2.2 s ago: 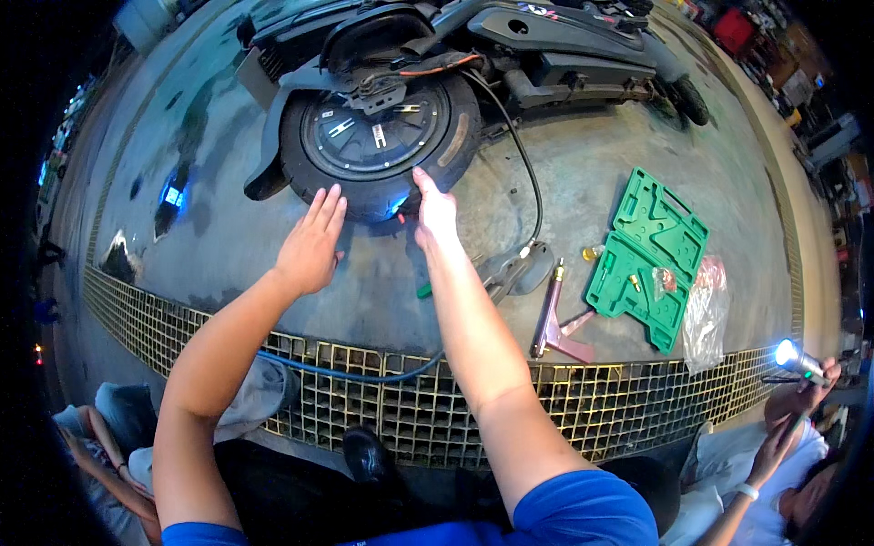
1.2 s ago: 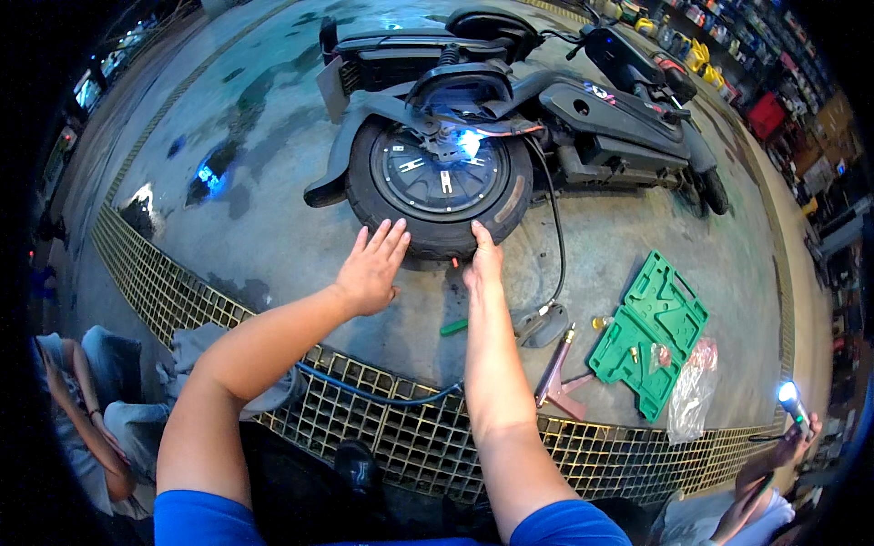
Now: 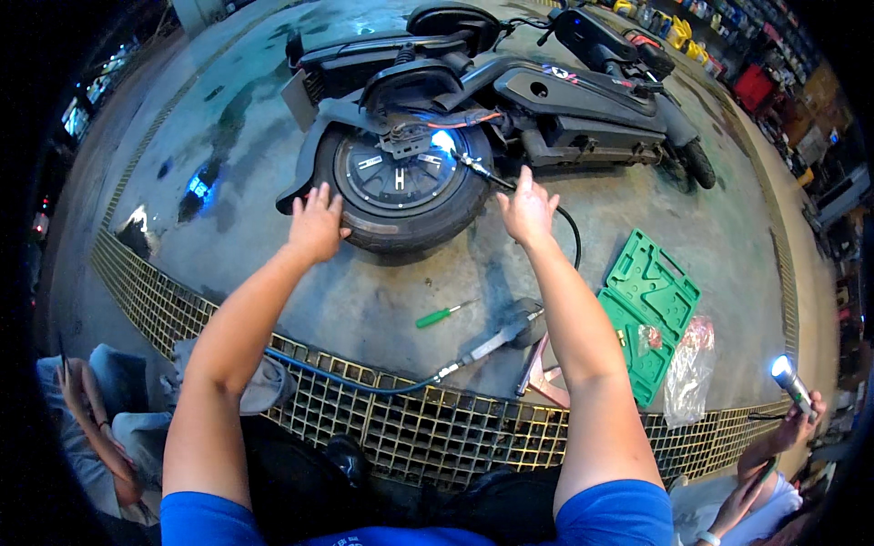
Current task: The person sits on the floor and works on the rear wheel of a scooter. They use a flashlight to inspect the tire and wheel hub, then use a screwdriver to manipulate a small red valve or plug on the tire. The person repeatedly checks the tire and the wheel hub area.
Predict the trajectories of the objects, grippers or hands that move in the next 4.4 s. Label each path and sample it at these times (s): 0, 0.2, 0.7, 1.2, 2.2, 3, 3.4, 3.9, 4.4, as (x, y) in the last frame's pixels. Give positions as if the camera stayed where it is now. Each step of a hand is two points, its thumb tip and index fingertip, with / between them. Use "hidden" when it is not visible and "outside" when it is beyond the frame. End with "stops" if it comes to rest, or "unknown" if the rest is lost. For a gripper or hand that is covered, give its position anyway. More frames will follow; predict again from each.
tire inflator gauge with air hose: (522, 322) (516, 323) (508, 330) (518, 325) (480, 330) stops
left hand: (348, 235)/(337, 195) (365, 246)/(352, 205) unknown
right hand: (503, 198)/(529, 170) (479, 189)/(486, 159) (484, 185)/(472, 163) (513, 198)/(506, 175) (510, 235)/(527, 219) (459, 207)/(461, 201) (456, 202)/(457, 201) (445, 207)/(451, 207) (432, 207)/(451, 204)

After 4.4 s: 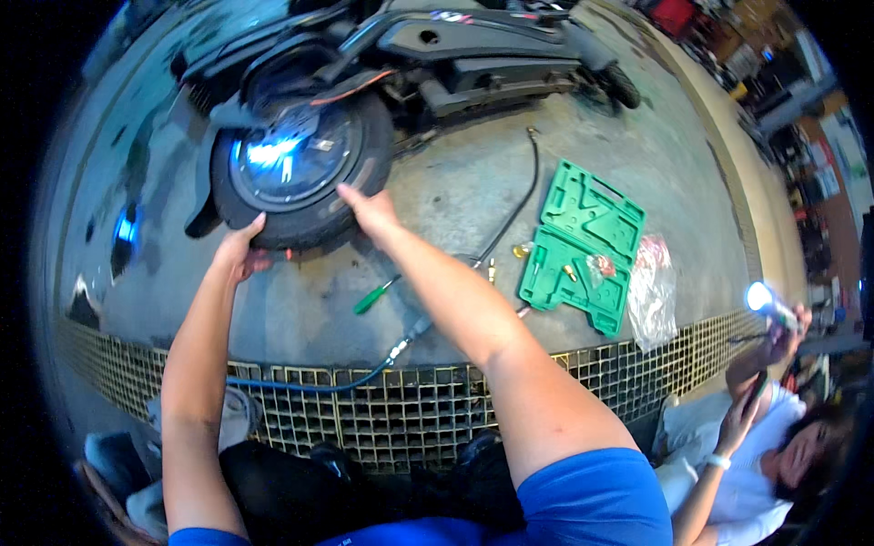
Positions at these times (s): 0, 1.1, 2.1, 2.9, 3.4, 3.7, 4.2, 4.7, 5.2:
left hand: (266, 215)/(273, 223) (285, 209)/(261, 224) (268, 206)/(252, 220) (277, 208)/(256, 221) (277, 209)/(257, 221) (275, 209)/(256, 222) (290, 214)/(265, 228) stops
right hand: (346, 187)/(367, 179) (360, 189)/(378, 198) (350, 199)/(368, 200) (353, 197)/(367, 207) (353, 198)/(369, 207) (350, 199)/(363, 209) (365, 188)/(380, 199) stops

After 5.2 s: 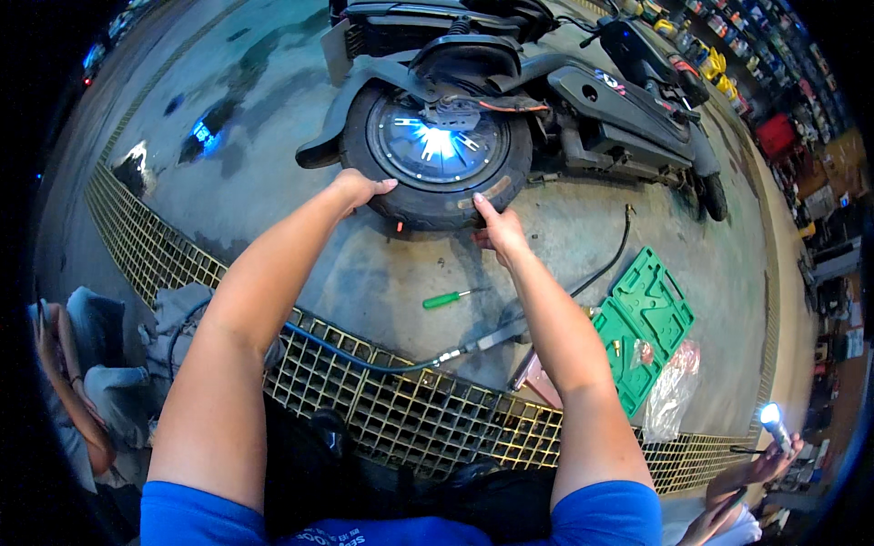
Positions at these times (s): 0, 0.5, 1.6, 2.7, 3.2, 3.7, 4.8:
right hand: (477, 196)/(481, 209) (476, 194)/(477, 208) (451, 193)/(457, 193) (473, 184)/(475, 187) (474, 185)/(481, 185) (495, 203)/(515, 208) (602, 293)/(609, 291)

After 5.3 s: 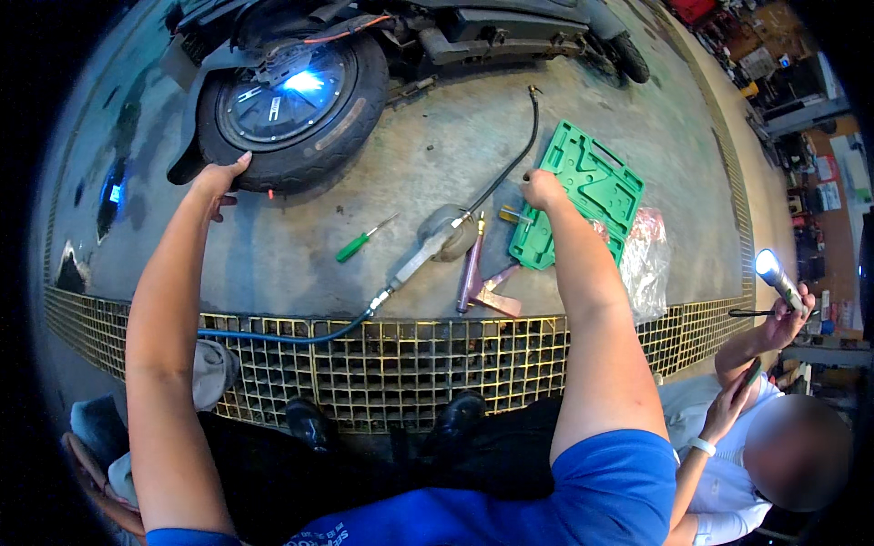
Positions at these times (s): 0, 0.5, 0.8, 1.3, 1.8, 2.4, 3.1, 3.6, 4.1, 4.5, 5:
tire inflator gauge with air hose: (445, 233) (445, 233) (445, 233) (445, 233) (445, 233) (442, 239) (421, 227) (439, 257) stops
right hand: (522, 188)/(528, 181) (516, 215)/(523, 201) (521, 212)/(520, 206) (510, 222)/(516, 201) (443, 209)/(436, 184) (437, 250)/(430, 243) (384, 257)/(380, 239) (446, 228)/(438, 214) (475, 298)/(477, 257) (481, 308)/(471, 257) (485, 330)/(475, 289)

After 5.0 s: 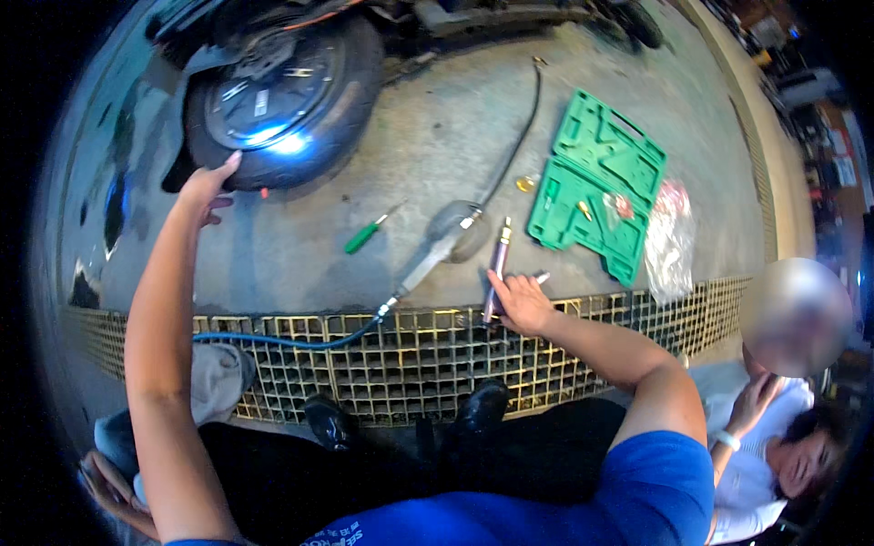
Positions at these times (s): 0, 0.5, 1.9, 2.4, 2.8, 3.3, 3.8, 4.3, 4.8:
scooter rear wheel with black tire: (279, 98) (281, 94) (249, 109) (252, 95) (251, 97) (249, 103) (255, 100) (344, 74) (272, 93)
pink tire plug gun: (498, 284) (502, 304) stops
left hand: (241, 153)/(222, 174) (241, 152)/(222, 175) (273, 140)/(258, 156) (263, 150)/(246, 161) (266, 148)/(248, 159) (266, 147)/(250, 158) (263, 147)/(248, 160) (325, 132)/(307, 129) (274, 196)/(268, 199)
right hand: (506, 315)/(494, 273) (476, 250)/(492, 240) (308, 233)/(302, 169) (352, 169)/(355, 110) (364, 130)/(355, 93) (350, 237)/(330, 200) (404, 281)/(383, 255) (513, 291)/(512, 266) (493, 291)/(489, 267)

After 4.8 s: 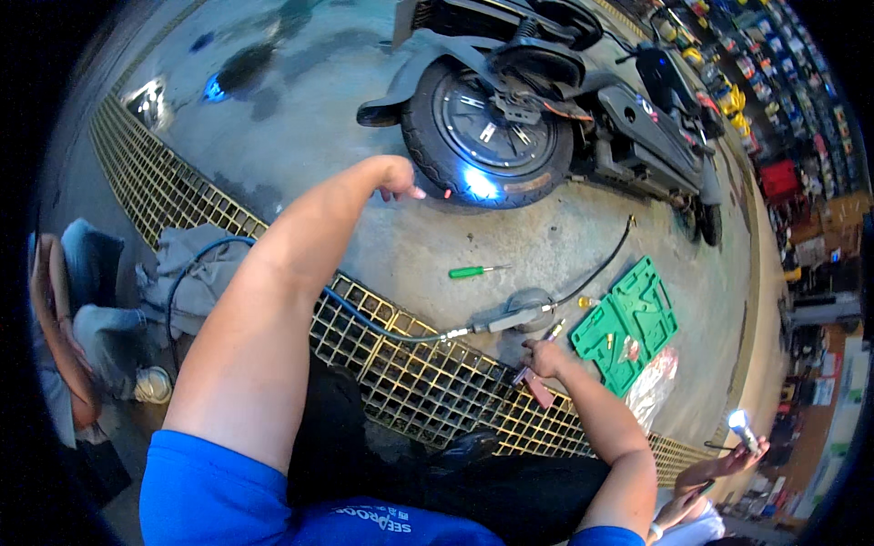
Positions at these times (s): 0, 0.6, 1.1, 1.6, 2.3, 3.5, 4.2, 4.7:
left hand: (425, 196)/(409, 192) (441, 190)/(437, 198) (439, 192)/(429, 201) (440, 194)/(434, 200) (398, 153)/(384, 136) (428, 165)/(422, 121) (426, 151)/(388, 109) (414, 128)/(391, 110)
right hand: (524, 362)/(526, 345) (508, 352)/(510, 336) (507, 355)/(511, 340) (510, 356)/(513, 341) (511, 356)/(513, 340) (508, 359)/(511, 346) (487, 342)/(493, 337) (488, 342)/(493, 335)

